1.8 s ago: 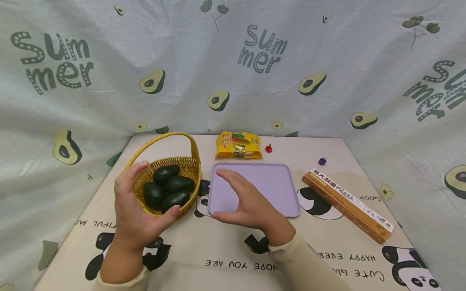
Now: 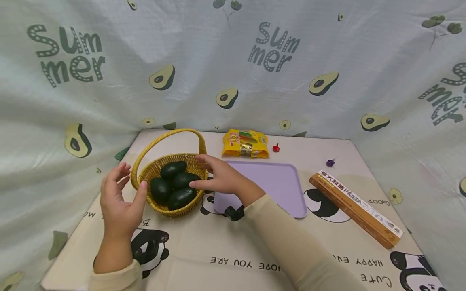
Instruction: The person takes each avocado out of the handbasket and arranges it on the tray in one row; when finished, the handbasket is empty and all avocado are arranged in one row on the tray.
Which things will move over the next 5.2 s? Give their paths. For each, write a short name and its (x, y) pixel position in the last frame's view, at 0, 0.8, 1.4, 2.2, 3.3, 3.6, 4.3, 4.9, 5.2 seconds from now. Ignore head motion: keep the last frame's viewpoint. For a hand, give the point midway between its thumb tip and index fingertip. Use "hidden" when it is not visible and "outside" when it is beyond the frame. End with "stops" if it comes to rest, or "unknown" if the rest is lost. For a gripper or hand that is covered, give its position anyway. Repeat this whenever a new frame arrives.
dark green avocado: (186, 181) (186, 181) (186, 181) (186, 182) (188, 179) (186, 173) (193, 163) (207, 155) (213, 153)
right hand: (190, 170) (181, 167) (176, 172) (175, 176) (174, 174) (174, 168) (187, 162) (201, 154) (204, 146)

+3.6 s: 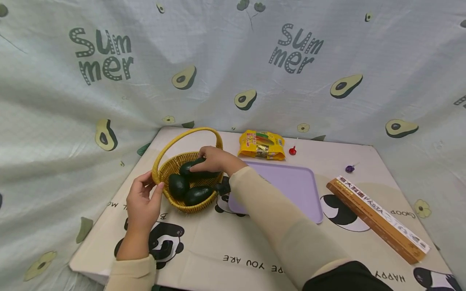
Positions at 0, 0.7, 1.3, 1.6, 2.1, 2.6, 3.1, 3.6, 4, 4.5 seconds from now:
dark green avocado: (205, 171) (212, 161) (226, 154) (232, 153) (237, 160) (242, 165) (243, 173) (241, 179) stops
right hand: (192, 165) (205, 161) (219, 153) (222, 145) (229, 151) (231, 162) (235, 171) (235, 177) stops

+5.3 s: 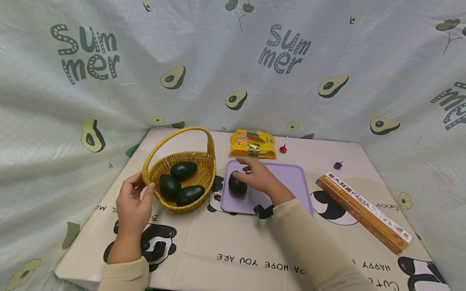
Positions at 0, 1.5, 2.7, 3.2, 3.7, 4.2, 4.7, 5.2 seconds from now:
dark green avocado: (183, 170) (183, 170) (183, 170) (182, 171) (181, 171) (184, 172) (187, 165) (193, 164)
right hand: (231, 166) (199, 158) (181, 163) (174, 165) (173, 167) (177, 172) (177, 165) (178, 161)

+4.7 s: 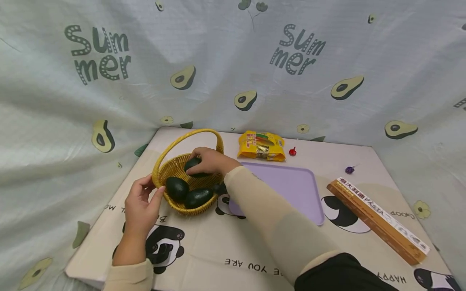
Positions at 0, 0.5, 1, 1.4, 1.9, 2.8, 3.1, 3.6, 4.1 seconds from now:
dark green avocado: (196, 167) (203, 166) (213, 166) (225, 166) (236, 168) (260, 170) (265, 172) (270, 178) (271, 186)
right hand: (186, 167) (187, 163) (202, 167) (211, 169) (222, 167) (244, 169) (250, 172) (255, 177) (256, 184)

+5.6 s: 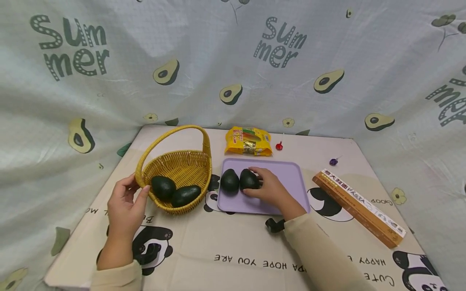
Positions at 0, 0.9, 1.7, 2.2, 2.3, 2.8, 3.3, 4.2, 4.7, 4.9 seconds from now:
dark green avocado: (250, 180) (266, 171) stops
right hand: (243, 180) (242, 174) (211, 170) (191, 174) (188, 175) (180, 178) (175, 183) (174, 193) stops

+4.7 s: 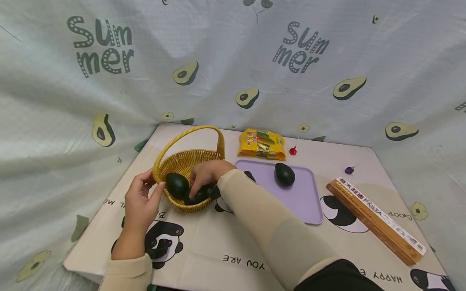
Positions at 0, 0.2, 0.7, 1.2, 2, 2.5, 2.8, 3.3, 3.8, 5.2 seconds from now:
dark green avocado: (198, 194) (199, 194) (201, 187) (201, 176) (210, 168) (217, 166) (222, 166) (238, 162) (260, 160) (296, 162)
right hand: (187, 194) (187, 193) (189, 185) (192, 175) (199, 165) (209, 165) (211, 161) (229, 159) (251, 153) (289, 156)

